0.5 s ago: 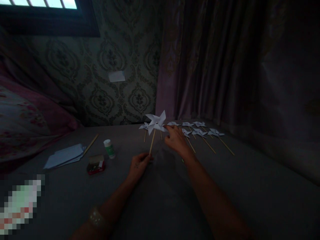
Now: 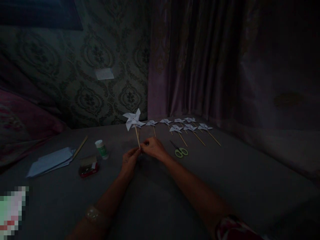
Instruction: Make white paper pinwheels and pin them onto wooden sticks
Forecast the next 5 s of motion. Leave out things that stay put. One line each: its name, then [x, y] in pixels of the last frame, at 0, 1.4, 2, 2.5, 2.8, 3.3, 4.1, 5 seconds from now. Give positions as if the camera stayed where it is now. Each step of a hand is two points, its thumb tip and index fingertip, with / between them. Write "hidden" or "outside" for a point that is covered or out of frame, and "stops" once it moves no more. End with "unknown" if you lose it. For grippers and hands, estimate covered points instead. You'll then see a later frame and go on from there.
white paper pinwheel on a wooden stick: [134, 122] [160, 128] [160, 132] stops
green-handled scissors: [178, 150] [178, 150] [178, 150] [178, 150] [178, 150] [178, 150] [178, 150] [186, 152]
left hand: [143, 147]/[144, 148] [145, 155]/[147, 153] [145, 155]/[147, 153] [145, 155]/[146, 153] [145, 155]/[146, 153] [144, 155]/[146, 153] [144, 154]/[147, 153] [146, 156]/[147, 156]
right hand: [141, 144]/[142, 146] [164, 142]/[166, 141] [164, 141]/[166, 139] [164, 143]/[166, 142] [165, 143]/[166, 143] [165, 143]/[166, 143] [180, 144]/[179, 144] [184, 152]/[184, 151]

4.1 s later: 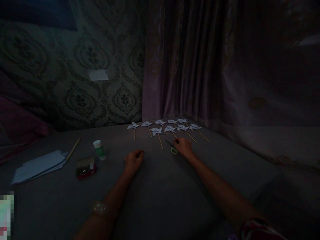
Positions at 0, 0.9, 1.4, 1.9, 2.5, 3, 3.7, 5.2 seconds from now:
green-handled scissors: [173, 148] [182, 148] [181, 150] [179, 153] stops
left hand: [143, 153]/[145, 152] [144, 154]/[145, 155] [144, 156]/[146, 156] [140, 167]/[143, 165] [108, 160]/[108, 168] [21, 176]/[28, 171] [50, 167]/[46, 167] [59, 162]/[47, 168]
right hand: [175, 142]/[175, 143] [179, 149]/[179, 148] [182, 151]/[182, 150] [179, 153]/[180, 153] [165, 157]/[165, 157] [161, 165]/[160, 164] stops

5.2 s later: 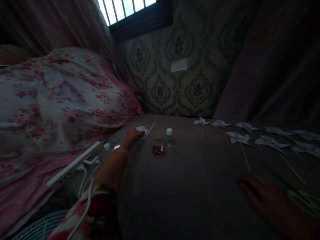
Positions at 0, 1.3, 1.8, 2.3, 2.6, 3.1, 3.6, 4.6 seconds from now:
square white paper sheet: [142, 131] [142, 131] [142, 131] [142, 130] [141, 130] [132, 127] [138, 112] [245, 174]
left hand: [144, 132]/[138, 133] [142, 132]/[139, 135] [144, 134]/[138, 132] [144, 132]/[139, 133] [142, 130]/[139, 133] [133, 128]/[132, 131] [130, 118]/[128, 113] [220, 154]/[215, 156]
right hand: [241, 186]/[237, 182] [240, 185]/[236, 183] [239, 184]/[236, 182] [240, 184]/[236, 182] [240, 184]/[235, 182] [240, 183]/[236, 183] [241, 182]/[235, 181] [248, 168]/[244, 172]

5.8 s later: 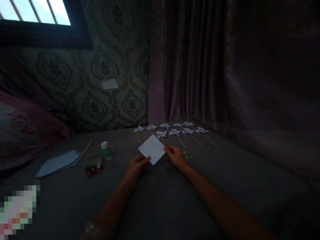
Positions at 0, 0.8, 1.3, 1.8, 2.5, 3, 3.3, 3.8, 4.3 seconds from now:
green-handled scissors: [186, 155] [184, 154] [182, 154] [174, 153] [158, 150] [157, 160] [148, 165] [151, 168] [151, 167]
square white paper sheet: [153, 149] [150, 147] [141, 144] [138, 143] [135, 137] [133, 138] [129, 139] [137, 140] [138, 141]
left hand: [152, 156]/[150, 159] [152, 156]/[150, 160] [145, 153]/[142, 158] [142, 152]/[140, 157] [140, 146]/[137, 151] [138, 147]/[136, 152] [133, 148]/[132, 153] [140, 150]/[140, 156] [141, 151]/[141, 156]
right hand: [164, 147]/[164, 151] [170, 141]/[170, 144] [183, 154]/[186, 155] unknown

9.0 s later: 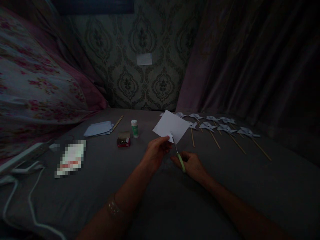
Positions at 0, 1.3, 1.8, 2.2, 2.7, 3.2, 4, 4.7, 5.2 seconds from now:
green-handled scissors: [178, 155] [207, 137] [202, 139] [196, 141] [187, 130] [184, 138] [173, 150] stops
square white paper sheet: [171, 127] [176, 134] [180, 140] [178, 135] [168, 125] [164, 113] [159, 123] stops
left hand: [170, 137]/[169, 140] [168, 142]/[170, 143] [172, 147]/[173, 148] [170, 137]/[168, 139] [171, 137]/[168, 139] [167, 125]/[163, 128] [164, 132]/[161, 135] stops
right hand: [170, 158]/[179, 163] [197, 135]/[194, 140] [191, 142]/[192, 143] [187, 142]/[187, 143] [177, 132]/[178, 133] [175, 138]/[178, 145] [166, 151]/[172, 156] stops

